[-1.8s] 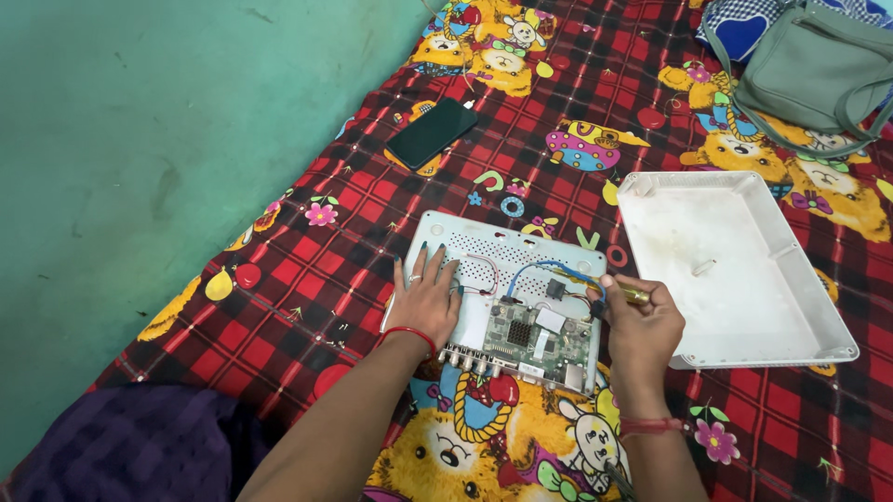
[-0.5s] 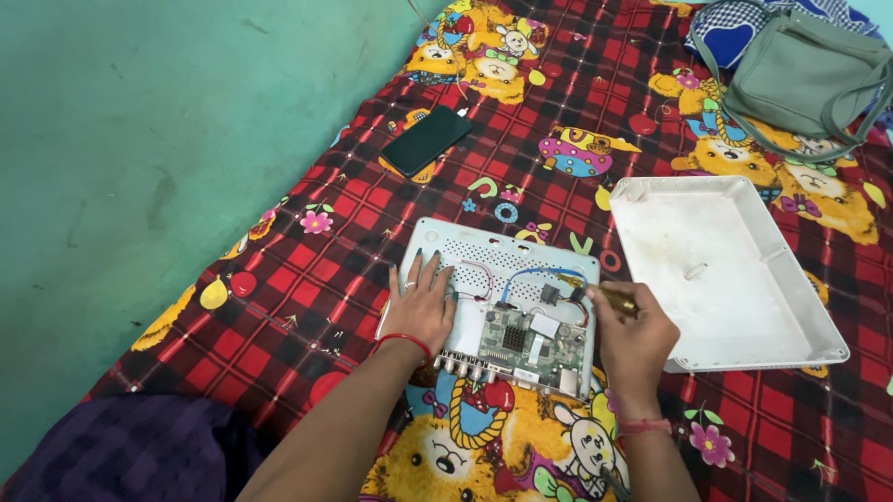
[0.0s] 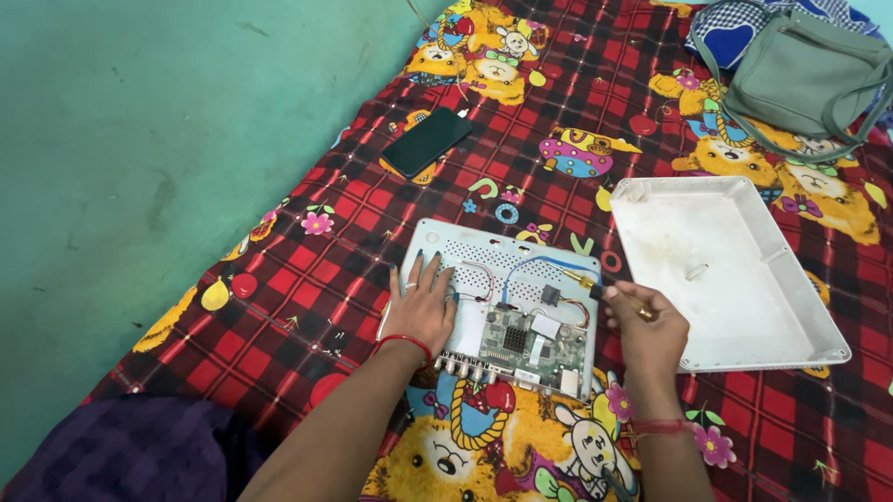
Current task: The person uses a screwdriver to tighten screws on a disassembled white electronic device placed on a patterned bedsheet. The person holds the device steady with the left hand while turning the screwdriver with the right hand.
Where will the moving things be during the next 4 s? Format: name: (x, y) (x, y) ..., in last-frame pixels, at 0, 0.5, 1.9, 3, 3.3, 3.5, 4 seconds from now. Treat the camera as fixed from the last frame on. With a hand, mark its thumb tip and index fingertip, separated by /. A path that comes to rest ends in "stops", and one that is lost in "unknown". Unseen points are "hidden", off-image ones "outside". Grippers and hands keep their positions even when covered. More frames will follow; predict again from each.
yellow-handled screwdriver: (608, 294) (624, 283) (610, 288) (613, 288) (583, 297) (552, 298) (530, 311)
right hand: (612, 292)/(619, 287) (632, 280)/(640, 276) (616, 284)/(625, 278) (626, 281)/(649, 267) (598, 291)/(617, 278) (564, 293)/(582, 279) (531, 309)/(545, 296)

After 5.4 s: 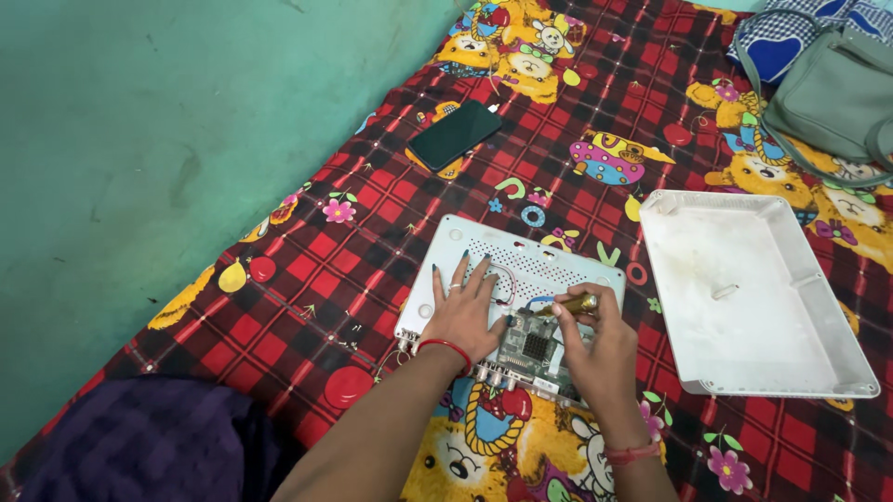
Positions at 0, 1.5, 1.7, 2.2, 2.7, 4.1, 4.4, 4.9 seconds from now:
right hand: (558, 305)/(572, 292) (548, 303)/(563, 294) (547, 303)/(562, 285) (545, 300)/(559, 273) (542, 302)/(557, 285) (565, 294)/(578, 290) (565, 289)/(578, 292) (577, 274)/(564, 291)

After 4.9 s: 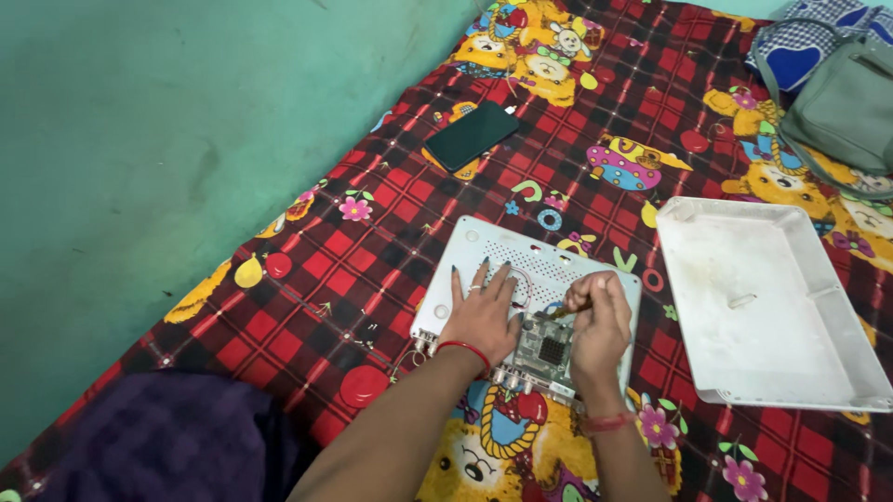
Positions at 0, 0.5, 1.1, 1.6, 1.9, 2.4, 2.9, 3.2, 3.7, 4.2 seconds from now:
yellow-handled screwdriver: (567, 310) (563, 313) (573, 303) stops
right hand: (598, 279)/(584, 296) (611, 268)/(597, 307) (595, 256)/(596, 281) (564, 269)/(584, 286) (560, 281)/(586, 290) (559, 292)/(586, 290) (576, 290)/(590, 288) (576, 294)/(587, 286) (572, 297)/(581, 286) (574, 299)/(580, 289)

